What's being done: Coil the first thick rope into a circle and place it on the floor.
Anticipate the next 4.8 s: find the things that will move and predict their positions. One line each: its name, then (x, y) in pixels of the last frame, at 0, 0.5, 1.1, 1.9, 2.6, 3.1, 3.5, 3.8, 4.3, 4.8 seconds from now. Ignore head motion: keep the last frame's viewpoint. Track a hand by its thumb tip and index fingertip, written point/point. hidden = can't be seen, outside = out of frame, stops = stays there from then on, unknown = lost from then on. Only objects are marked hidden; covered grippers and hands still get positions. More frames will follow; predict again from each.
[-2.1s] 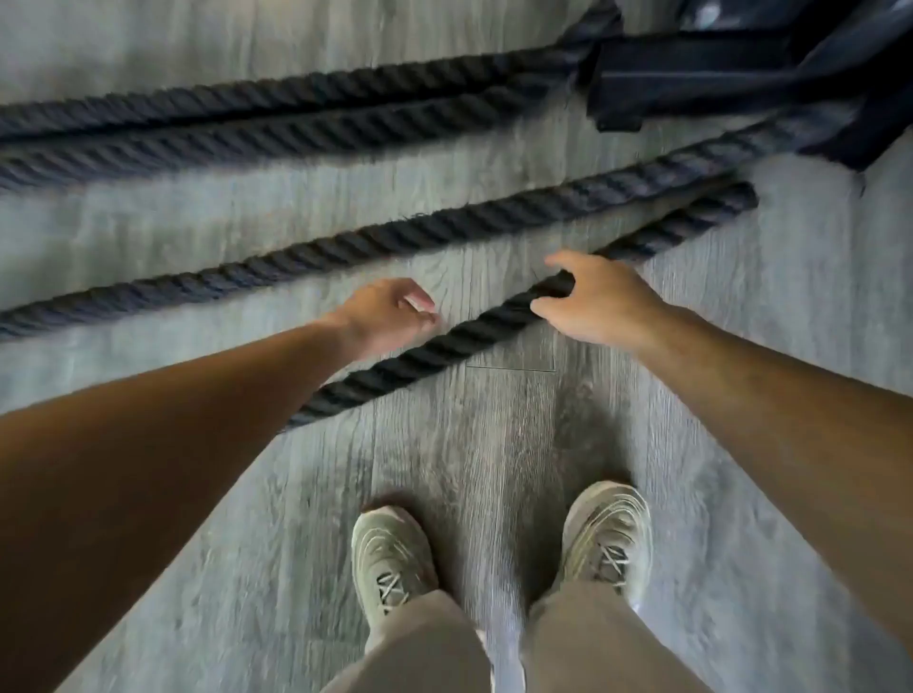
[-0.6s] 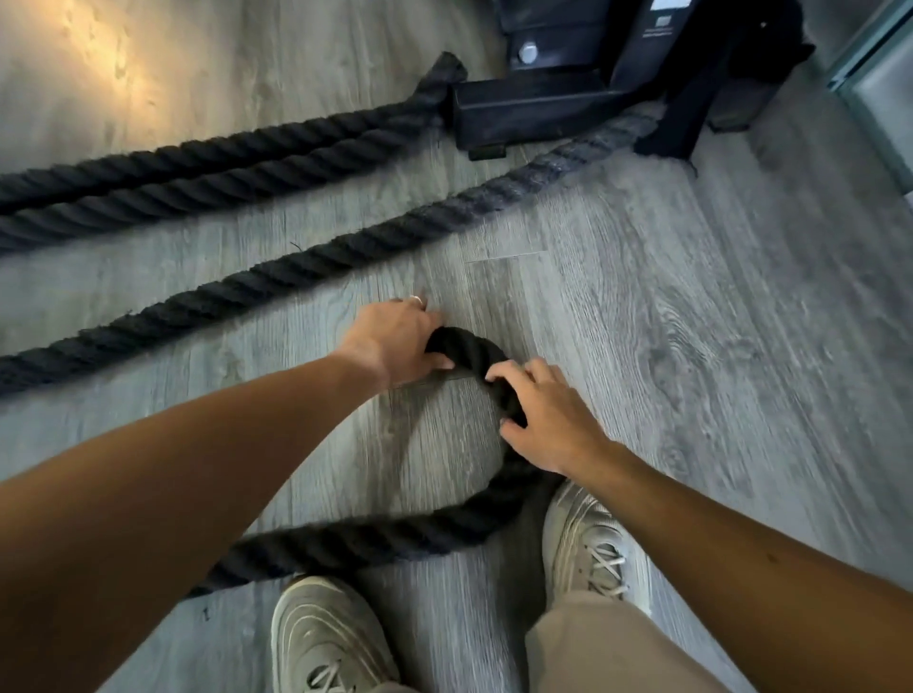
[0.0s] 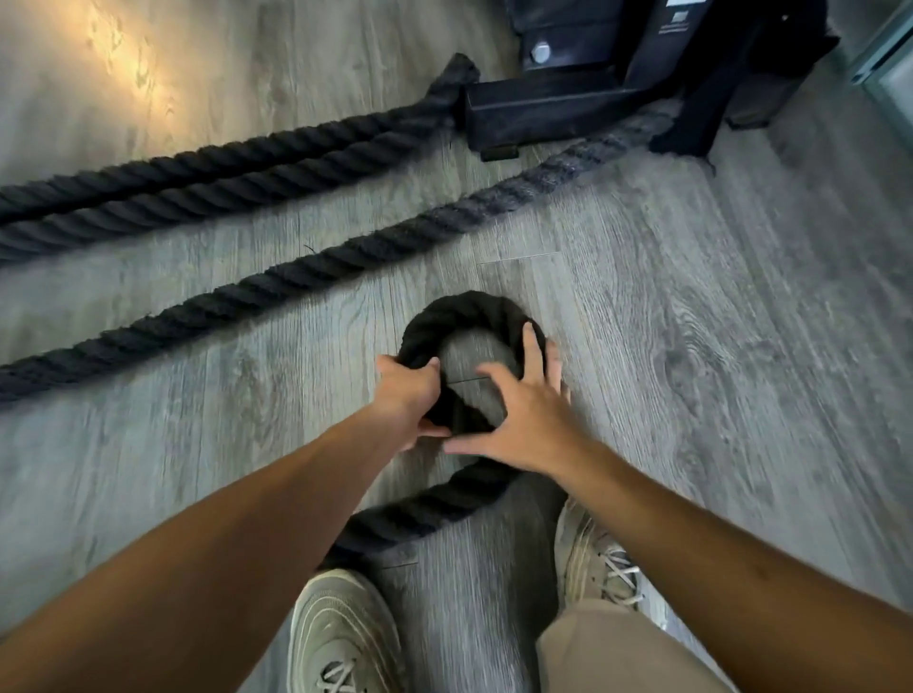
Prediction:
thick black battle rope: (478, 426) (476, 418) (475, 443) (481, 456) (482, 465) (472, 464) (471, 469) (470, 463) (474, 475) (470, 476)
left hand: (435, 358)/(412, 367) (460, 318)/(457, 288) (435, 393)/(401, 416) (422, 385)/(392, 368) (475, 382)/(449, 307) (473, 361)/(459, 297) (438, 374)/(379, 349) (452, 350)/(423, 288) (431, 387)/(366, 357) (445, 349)/(422, 289)
right hand: (454, 448)/(479, 378) (472, 449)/(492, 425) (493, 388)/(552, 324) (481, 387)/(474, 292) (499, 410)/(556, 343) (486, 397)/(558, 318) (494, 384)/(511, 293) (488, 374)/(517, 285) (500, 388)/(502, 293) (500, 402)/(569, 330)

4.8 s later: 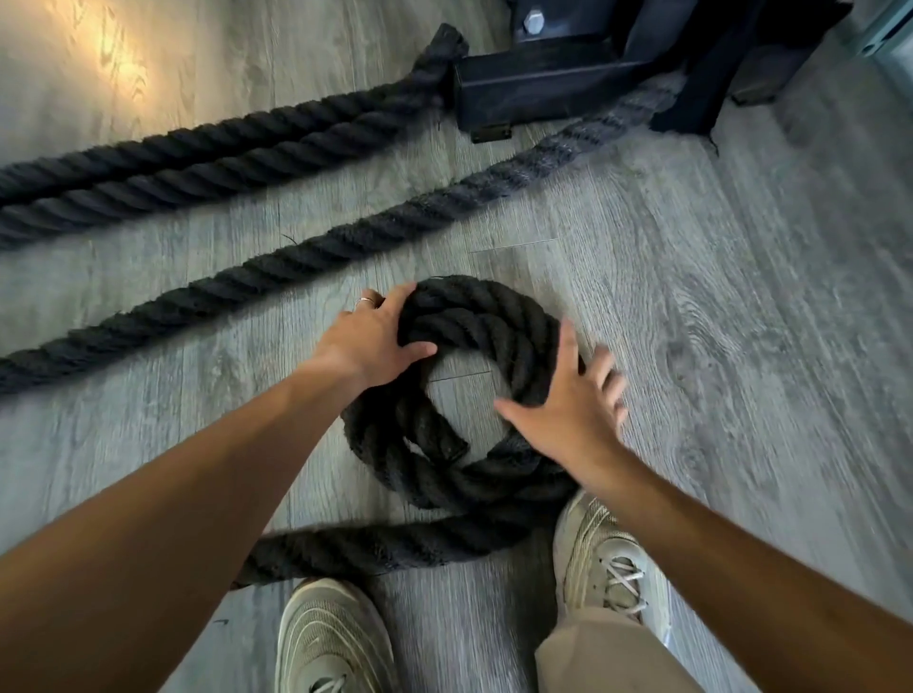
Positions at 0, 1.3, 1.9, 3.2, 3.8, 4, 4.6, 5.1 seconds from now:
thick black battle rope: (464, 479) (449, 430) (458, 429) (463, 448) (466, 446) (460, 443) (462, 462) (464, 458)
left hand: (435, 345)/(410, 281) (379, 375)/(308, 388) (412, 339)/(357, 276) (377, 373)/(316, 353) (397, 340)/(399, 270) (384, 362)/(353, 301) (423, 351)/(402, 272) (404, 399)/(322, 349)
right hand: (494, 401)/(566, 323) (490, 329)/(528, 260) (522, 393)/(593, 346) (518, 330)/(545, 267) (545, 396)/(607, 355) (539, 342)/(573, 288) (499, 414)/(581, 358) (499, 327)/(502, 258)

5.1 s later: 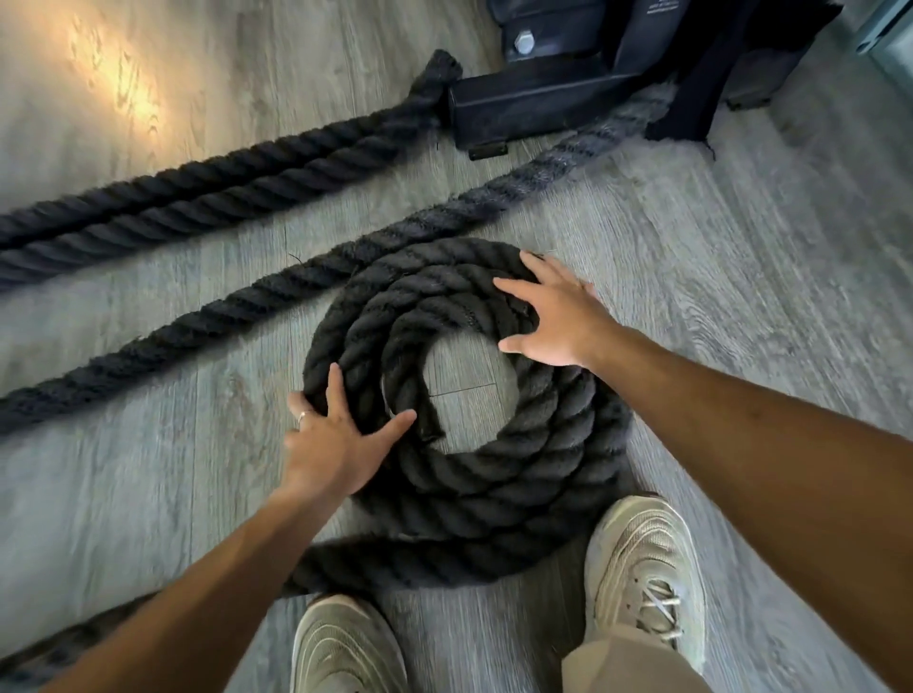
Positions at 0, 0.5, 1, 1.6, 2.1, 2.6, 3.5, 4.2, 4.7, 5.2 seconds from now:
thick black battle rope: (471, 469) (476, 457) (477, 422) (476, 414) (467, 426) (466, 428) (470, 423) (469, 426) (460, 427) (457, 422)
left hand: (410, 412)/(329, 366) (375, 328)/(354, 289) (354, 391)/(317, 396) (331, 368)/(311, 360) (317, 336)/(304, 329) (316, 391)/(292, 387) (311, 385)/(296, 380) (317, 341)/(303, 328) (306, 398)/(285, 397) (302, 355)/(288, 355)
right hand: (501, 338)/(502, 270) (518, 400)/(579, 345) (523, 330)/(535, 268) (599, 320)/(605, 314) (606, 376)/(629, 359) (585, 309)/(589, 282) (591, 305)/(605, 300) (617, 372)/(630, 381) (599, 313)/(614, 310) (607, 355)/(616, 363)

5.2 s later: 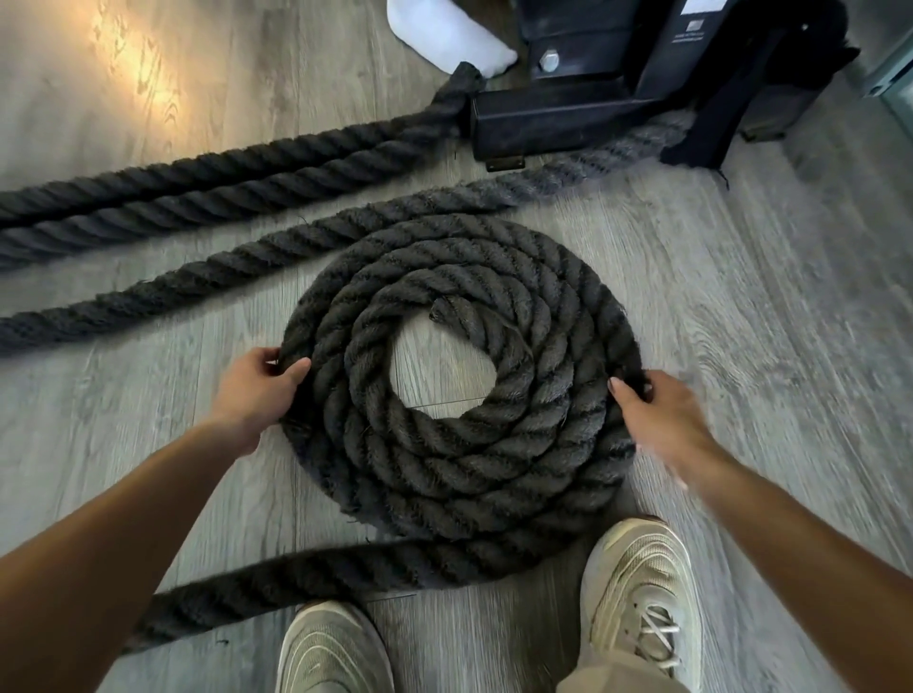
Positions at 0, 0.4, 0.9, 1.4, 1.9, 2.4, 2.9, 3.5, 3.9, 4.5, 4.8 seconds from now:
thick black battle rope: (459, 433) (465, 434) (470, 430) (470, 439) (470, 438) (458, 439) (461, 438) (458, 442) (462, 442) (452, 412) (454, 408)
left hand: (306, 355)/(292, 354) (320, 418)/(288, 423) (313, 345)/(307, 357) (329, 442)/(304, 447) (314, 352)/(297, 327) (311, 434)/(280, 408) (296, 355)/(277, 329) (290, 377)/(253, 365) (291, 344)/(273, 339) (289, 377)/(253, 354) (289, 319)/(272, 307)
right hand: (614, 375)/(621, 383) (610, 314)/(626, 312) (622, 378)/(628, 386) (605, 306)/(623, 288) (625, 373)/(631, 387) (600, 311)/(614, 284) (613, 383)/(628, 374) (619, 377)/(641, 367) (620, 393)/(631, 396) (619, 365)/(639, 356) (620, 396)/(632, 408)

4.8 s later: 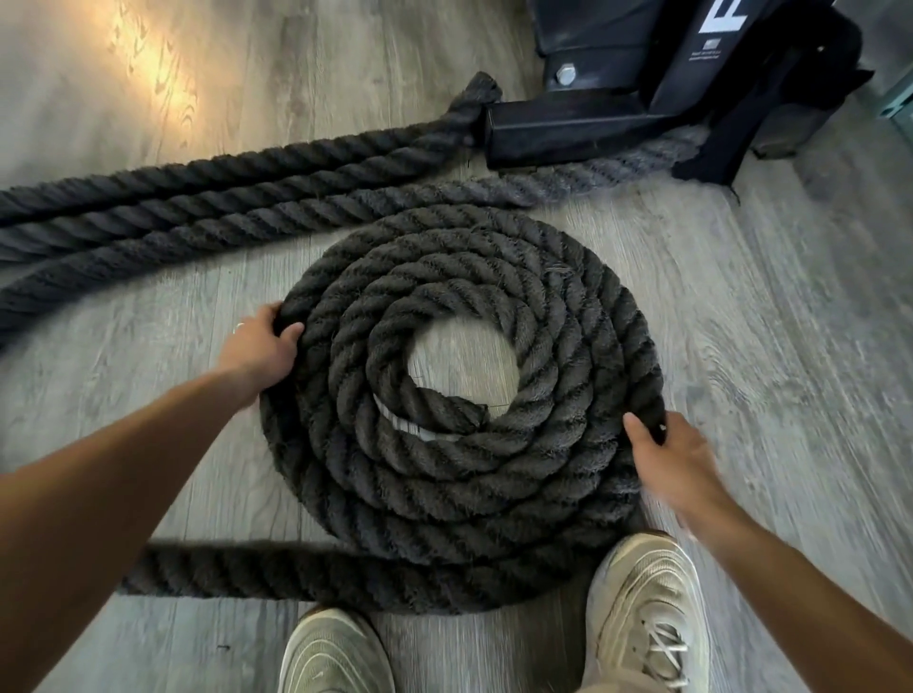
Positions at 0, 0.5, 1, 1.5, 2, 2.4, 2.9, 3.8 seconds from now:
thick black battle rope: (462, 416) (461, 413) (467, 406) (491, 424) (488, 418) (472, 432) (483, 428) (583, 397)
left hand: (300, 322)/(282, 309) (292, 441)/(248, 402) (293, 352)/(277, 309) (318, 379)/(287, 332) (313, 388)/(284, 334) (307, 424)/(267, 364) (311, 357)/(316, 314) (375, 334)/(351, 301)
right hand: (629, 409)/(641, 421) (610, 332)/(636, 316) (633, 382)/(644, 383) (657, 410)/(683, 394) (663, 357)/(682, 338) (658, 345)/(678, 328) (682, 402)/(696, 399) (605, 446)/(671, 398)

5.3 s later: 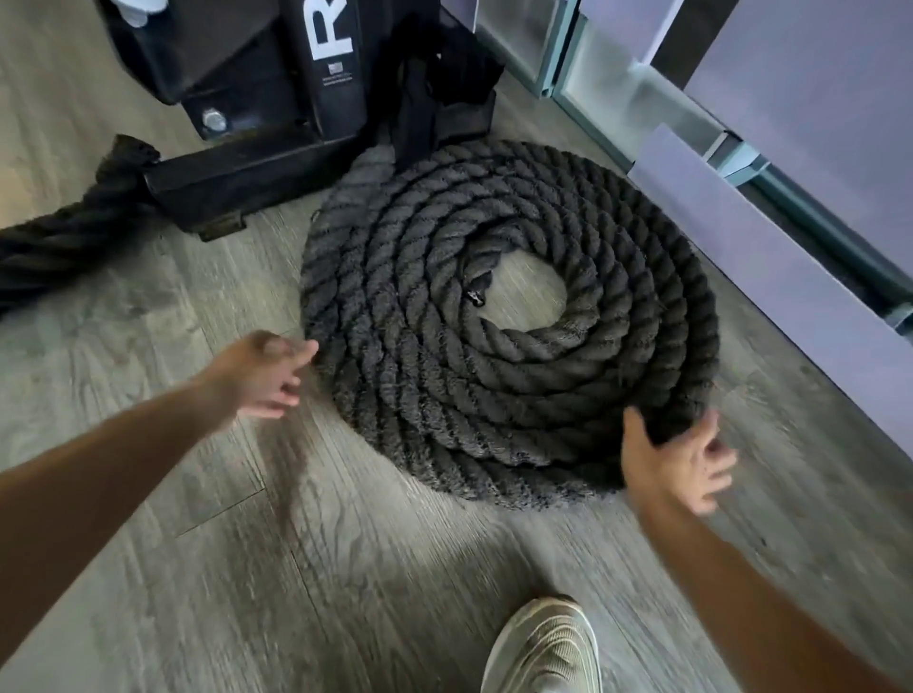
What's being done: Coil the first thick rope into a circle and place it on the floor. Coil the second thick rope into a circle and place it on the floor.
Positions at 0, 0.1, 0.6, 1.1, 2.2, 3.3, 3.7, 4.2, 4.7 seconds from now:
thick black battle rope: (506, 343) (507, 342) (548, 323) (542, 295) stops
thick black battle rope: (64, 243) (64, 243) (64, 243) (64, 243) outside outside outside (171, 669) (183, 677)
left hand: (321, 345)/(310, 353) (327, 341)/(310, 330) (373, 362)/(359, 353) (56, 362)/(49, 361) (241, 477)/(240, 455) (210, 542)/(176, 508) (212, 510)/(170, 511) (230, 484)/(231, 415) (237, 569)/(167, 567)
right hand: (624, 419)/(684, 423) (611, 450)/(662, 466) (668, 397)/(716, 392) (245, 307)/(236, 295) (234, 400)/(256, 348) (310, 468)/(235, 416) outside/(256, 553) (257, 627)/(272, 564) (335, 501)/(287, 488)

